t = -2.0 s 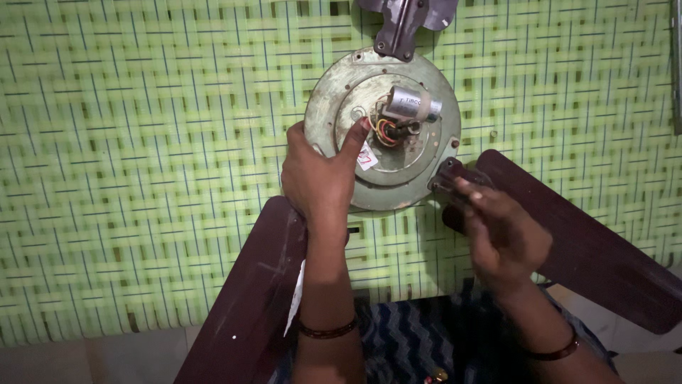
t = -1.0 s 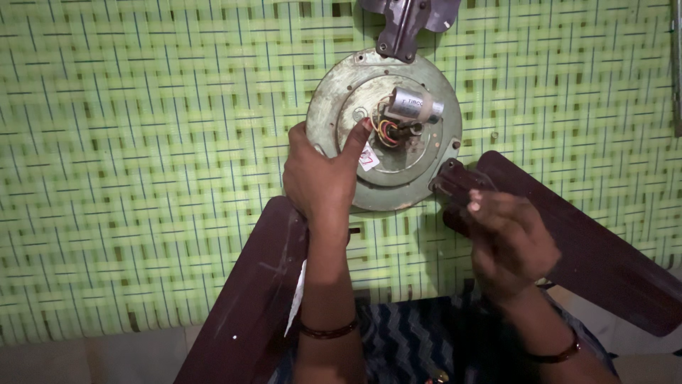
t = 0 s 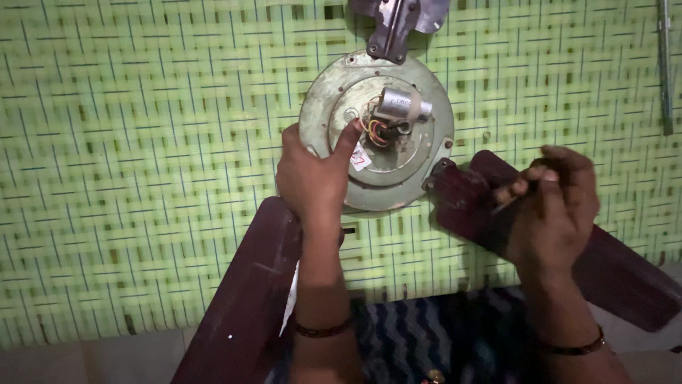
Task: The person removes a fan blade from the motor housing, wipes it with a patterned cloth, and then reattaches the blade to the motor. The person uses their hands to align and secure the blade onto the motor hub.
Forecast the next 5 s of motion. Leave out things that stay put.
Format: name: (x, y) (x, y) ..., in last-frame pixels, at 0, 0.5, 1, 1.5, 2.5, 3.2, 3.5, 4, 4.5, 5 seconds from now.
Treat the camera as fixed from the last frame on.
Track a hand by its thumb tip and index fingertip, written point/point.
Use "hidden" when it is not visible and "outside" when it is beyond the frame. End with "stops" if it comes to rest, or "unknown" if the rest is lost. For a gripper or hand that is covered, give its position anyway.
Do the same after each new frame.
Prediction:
maroon fan blade: (575, 251) (575, 251) (564, 243) stops
small dark-handled screwdriver: (522, 192) (491, 188) (473, 179) (460, 182) (462, 218) (462, 217) (461, 214) (456, 208) (448, 206) (452, 201)
left hand: (360, 124)/(306, 128) (358, 125)/(305, 129) (368, 148)/(308, 120) (373, 147)/(306, 117) stops
right hand: (545, 173)/(547, 153) (483, 184)/(483, 171) (488, 171)/(482, 166) (477, 172)/(474, 172) (455, 224)/(463, 216) (457, 222)/(461, 212) (454, 216)/(463, 214) (451, 211)/(465, 206) (448, 215)/(453, 201) (463, 214)/(452, 205)

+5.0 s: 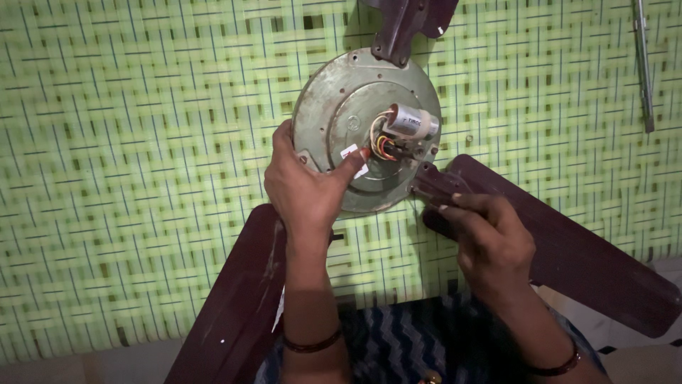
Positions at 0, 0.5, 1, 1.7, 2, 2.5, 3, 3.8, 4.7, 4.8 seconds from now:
right hand: (459, 218)/(447, 209) (455, 209)/(459, 198) (413, 201)/(429, 193) (416, 192)/(429, 188) (414, 193)/(427, 188) (419, 194)/(429, 183) (411, 196)/(431, 182) (412, 199)/(432, 183) (422, 193)/(426, 182) (425, 192)/(427, 182)

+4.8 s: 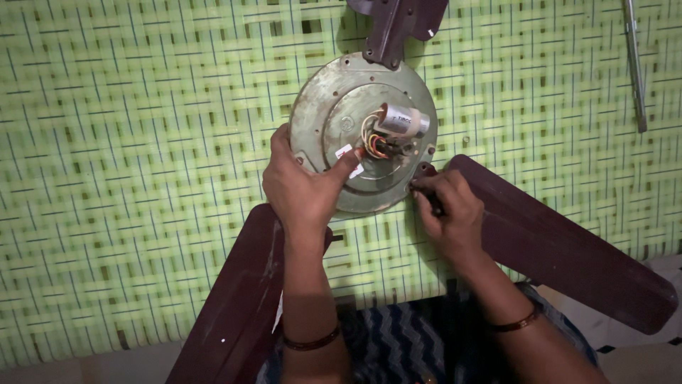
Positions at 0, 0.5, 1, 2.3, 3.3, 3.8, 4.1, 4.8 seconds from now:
pale green ceiling fan motor: (363, 132) (360, 131) (358, 128) (352, 131) (350, 131) (349, 129) (352, 130) (353, 124)
maroon fan blade: (553, 246) (558, 246) (550, 240) (558, 240) (555, 240) (555, 240) (559, 239) (573, 240)
small dark-handled screwdriver: (435, 204) (456, 196) (455, 214) (479, 182) (468, 201) (476, 197) hidden hidden
left hand: (359, 155)/(293, 127) (349, 153)/(289, 124) (351, 155)/(314, 101) (388, 141)/(327, 112) (417, 165)/(429, 158) (441, 169)/(447, 169) (394, 147)/(345, 128) (390, 152)/(339, 115)
right hand: (417, 192)/(419, 183) (438, 183)/(444, 178) (435, 218)/(443, 211) (453, 181)/(460, 181) (441, 189)/(448, 181) (451, 181)/(457, 165) (472, 163)/(521, 128) (459, 192)/(511, 130)

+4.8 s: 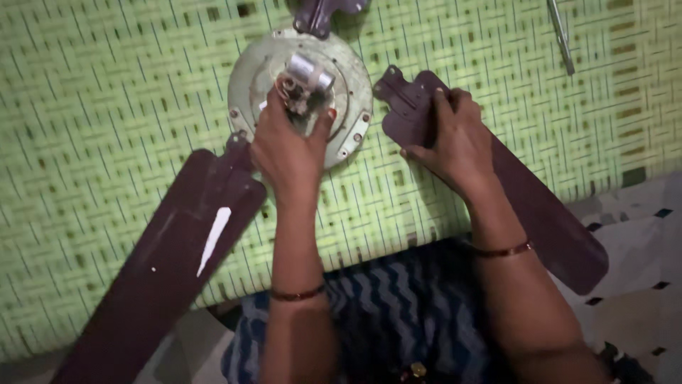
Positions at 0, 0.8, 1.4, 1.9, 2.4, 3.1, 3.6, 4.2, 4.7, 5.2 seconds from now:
pale green ceiling fan motor: (300, 100) (309, 112) (311, 117) (314, 119) (315, 120) (314, 114) (318, 110) (323, 108) (328, 104) (361, 75)
maroon fan blade: (506, 181) (513, 191) (511, 191) (515, 192) (519, 192) (541, 167) (532, 160) (522, 153) stops
left hand: (332, 118)/(280, 86) (328, 125)/(295, 101) (333, 132)/(295, 104) (334, 133)/(293, 106) (331, 131)/(290, 106) (329, 124)/(293, 98) (330, 123)/(298, 92) (269, 161)/(220, 147) (257, 218)/(219, 196) (276, 168)/(243, 142)
right hand: (405, 154)/(441, 91) (417, 170)/(450, 99) (417, 167)/(437, 108) (414, 171)/(440, 105) (422, 160)/(436, 115) (436, 142)/(425, 124) (443, 113)/(431, 80) (383, 133)/(388, 141) (387, 124)/(384, 145) (420, 113)/(416, 124)

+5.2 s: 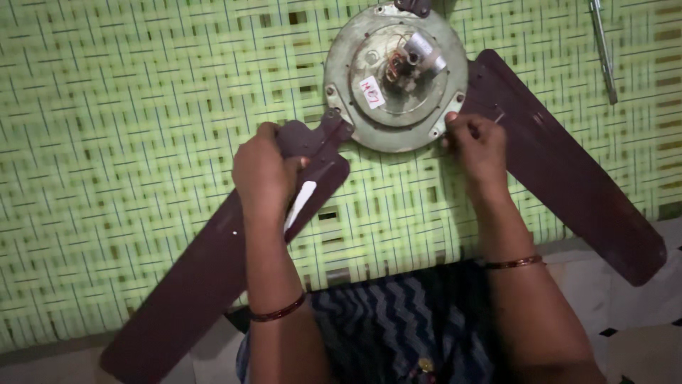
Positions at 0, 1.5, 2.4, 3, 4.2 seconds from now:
small dark-handled screwdriver: hidden (448, 153) (334, 122) (342, 121) (347, 127)
left hand: (308, 161)/(279, 133) (450, 162)/(443, 157) (348, 128)/(339, 116) (349, 124)/(345, 113) (360, 121)/(359, 104)
right hand: (451, 117)/(444, 128) (429, 148)/(409, 146) (414, 137)/(432, 106) (415, 137)/(432, 111) (414, 139)/(429, 116)

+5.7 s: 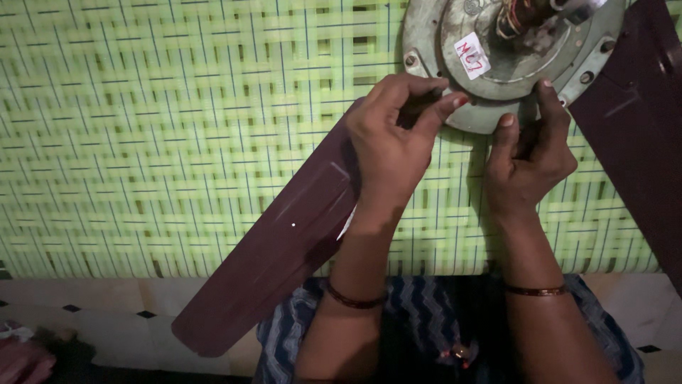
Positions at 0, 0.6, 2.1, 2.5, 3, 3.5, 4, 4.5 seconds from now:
small dark-handled screwdriver: (420, 105) (421, 94) (417, 83) (418, 88) (420, 88) (429, 101) (431, 102) (423, 98)
left hand: (459, 97)/(439, 87) (444, 95)/(439, 77) (434, 83)/(433, 51) (432, 88)/(437, 59) (433, 83)/(435, 53) (442, 94)/(454, 67) stops

